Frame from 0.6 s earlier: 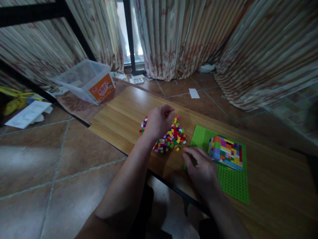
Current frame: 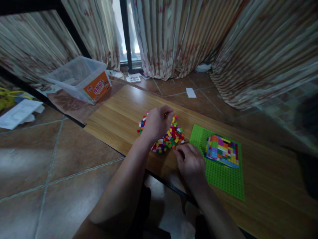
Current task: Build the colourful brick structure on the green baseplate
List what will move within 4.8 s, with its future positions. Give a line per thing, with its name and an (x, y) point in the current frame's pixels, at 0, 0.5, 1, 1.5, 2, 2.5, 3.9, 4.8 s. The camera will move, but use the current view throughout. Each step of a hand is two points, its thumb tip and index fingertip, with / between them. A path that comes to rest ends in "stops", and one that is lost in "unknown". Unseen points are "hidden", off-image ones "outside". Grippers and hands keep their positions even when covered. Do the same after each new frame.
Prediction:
small yellow brick: hidden hidden hidden (179, 147) (184, 154) (221, 156) stops
left hand: (171, 114)/(174, 117) (178, 119)/(180, 121) (176, 118)/(179, 122) (173, 117)/(176, 120) (177, 118)/(179, 121) (181, 120)/(184, 123) (203, 147)/(209, 144) (212, 155)/(217, 153)
right hand: (176, 150)/(174, 151) (182, 155)/(178, 157) (180, 145)/(173, 139) (179, 148)/(177, 147) (186, 155)/(182, 154) (224, 159)/(221, 155) (223, 160)/(221, 160) (226, 162)/(218, 159)

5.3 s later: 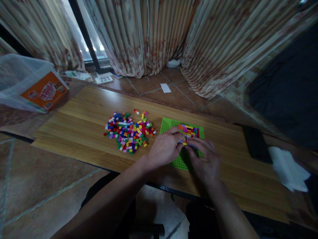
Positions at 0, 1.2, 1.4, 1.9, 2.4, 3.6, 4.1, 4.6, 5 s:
multicoloured brick structure: (188, 133) (188, 136) (188, 136) (194, 147) (189, 143) (187, 144) (186, 144) (183, 142) (183, 142)
handful of small bricks: hidden hidden hidden hidden hidden hidden (132, 113) (170, 134) (176, 135)
left hand: (181, 143)/(184, 144) (178, 146)/(178, 126) (178, 145)/(179, 127) (181, 138)/(184, 133) (185, 138)/(180, 134) (118, 123)/(118, 117) (134, 116)/(138, 116) (176, 132)/(172, 137) (178, 131)/(176, 131)
right hand: (187, 146)/(184, 143) (199, 131)/(197, 124) (198, 129)/(190, 126) (203, 138)/(199, 139) (193, 138)/(194, 137) (194, 136)/(194, 137) (195, 134)/(193, 136) (179, 140)/(176, 129) (175, 142)/(174, 132)

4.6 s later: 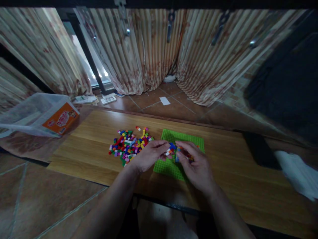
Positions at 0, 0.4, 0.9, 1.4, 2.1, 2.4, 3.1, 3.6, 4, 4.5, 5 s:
small white brick: hidden hidden (183, 147) (184, 144) (188, 141) (182, 141) stops
small white brick: hidden hidden hidden hidden hidden hidden hidden (160, 144) (169, 148) (176, 144) (178, 144)
small orange brick: hidden hidden hidden hidden (166, 135) (165, 134) (164, 134) (159, 132) (166, 136) (167, 138) (170, 144)
handful of small bricks: (170, 149) (175, 149) (174, 149) (178, 145) (162, 134) (161, 133) (161, 134) (160, 139) (167, 140) (170, 141) (165, 146)
left hand: (175, 146)/(173, 151) (177, 145)/(175, 145) (177, 143)/(179, 145) (185, 150)/(181, 151) (170, 136)/(166, 141) (169, 134)/(165, 139) (168, 134)/(165, 140) (160, 134)/(165, 136) (167, 138)/(172, 140) (171, 143)/(171, 140) (180, 147)/(178, 149)
right hand: (178, 153)/(175, 144) (175, 155)/(174, 146) (181, 151)/(179, 146) (184, 147)/(184, 145) (190, 142)/(187, 141) (183, 140)/(181, 140) (180, 141)/(179, 142) (185, 141)/(183, 139) (169, 151)/(166, 148) (178, 146)/(174, 144) (180, 145)/(179, 143)

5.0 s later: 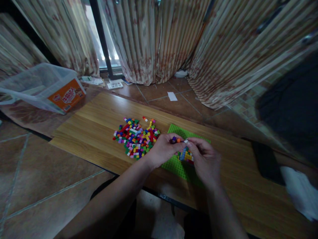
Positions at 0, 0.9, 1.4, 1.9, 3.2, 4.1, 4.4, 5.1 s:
small white brick: (186, 141) (198, 140) (190, 139) (189, 140) hidden (190, 140) stops
small white brick: hidden (184, 138) (180, 136) (180, 137) (187, 142) (198, 139) (192, 140) (191, 140)
left hand: (188, 145)/(185, 146) (187, 141)/(183, 142) (182, 139)/(178, 140) (182, 140)/(178, 141) (186, 146)/(186, 145) (184, 143)/(182, 145) (184, 144)/(182, 145) (184, 146)/(182, 148)
right hand: (188, 142)/(187, 140) (199, 141)/(195, 142) (191, 139)/(190, 139) (189, 140)/(188, 140) (188, 144)/(185, 143) (201, 141)/(197, 141) (194, 141)/(191, 141) (193, 141)/(189, 142)

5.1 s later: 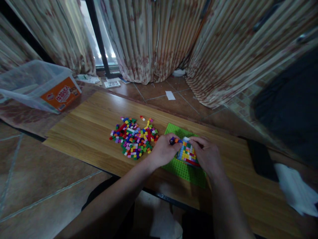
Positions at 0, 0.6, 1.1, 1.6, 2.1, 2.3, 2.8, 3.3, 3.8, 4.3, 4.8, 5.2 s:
small blue brick: hidden (181, 141) (184, 142) (194, 141) stops
small orange brick: (176, 141) (177, 140) (180, 141) (176, 138) (176, 138) (177, 139) (177, 138) (181, 140) (186, 142) (203, 140) (197, 142) (195, 142)
small purple brick: (172, 140) (174, 138) (176, 139) (172, 137) (172, 137) (173, 138) (173, 137) (178, 138) (182, 140) (180, 140) stops
handful of small bricks: (172, 141) (172, 141) (174, 142) (171, 140) (171, 140) (172, 140) (171, 140) (176, 140) (179, 142) (179, 141) (177, 138) (177, 139)
left hand: (182, 145)/(180, 147) (182, 145)/(182, 144) (186, 147)/(185, 145) (179, 143)/(180, 140) (179, 143)/(179, 139) (180, 144)/(181, 140) (178, 144)/(179, 139) (182, 145)/(180, 147) (187, 146)/(182, 151) (186, 144)/(181, 150) (183, 142)/(181, 147) (183, 142)/(181, 147)
right hand: (190, 140)/(187, 141) (188, 144)/(185, 141) (188, 144)/(184, 142) (197, 142)/(195, 142) (194, 142)/(192, 142) (193, 141)/(192, 141) (193, 141)/(190, 141) (202, 139)/(198, 138) (189, 144)/(185, 143) (205, 142)/(201, 142) (199, 143)/(195, 143) (197, 143)/(194, 144)

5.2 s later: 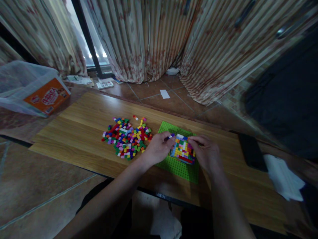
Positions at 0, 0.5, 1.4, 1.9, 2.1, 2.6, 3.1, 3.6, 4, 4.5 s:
small purple brick: (172, 135) (173, 135) (178, 138) (199, 138) (193, 139) (190, 140) (189, 140) (190, 140) stops
small red brick: hidden hidden hidden hidden hidden hidden hidden (180, 139) (182, 141) (200, 139)
handful of small bricks: (170, 137) (171, 137) (174, 138) (171, 135) (172, 135) (172, 135) (174, 137) (176, 137) (179, 139) (176, 136)
left hand: (176, 139)/(174, 145) (175, 139)/(174, 145) (179, 142)/(178, 150) (174, 137)/(178, 140) (174, 137)/(179, 139) (173, 138)/(178, 138) (176, 142)/(181, 137) (178, 143)/(182, 133) (181, 144)/(185, 138) (178, 141)/(180, 138)
right hand: (190, 140)/(187, 141) (189, 141)/(186, 140) (180, 139)/(176, 138) (202, 138)/(199, 138) (196, 140)/(192, 141) (192, 140)/(188, 142) (191, 140)/(187, 141) (184, 142)/(181, 139) (184, 142)/(181, 141) (202, 141)/(199, 141)

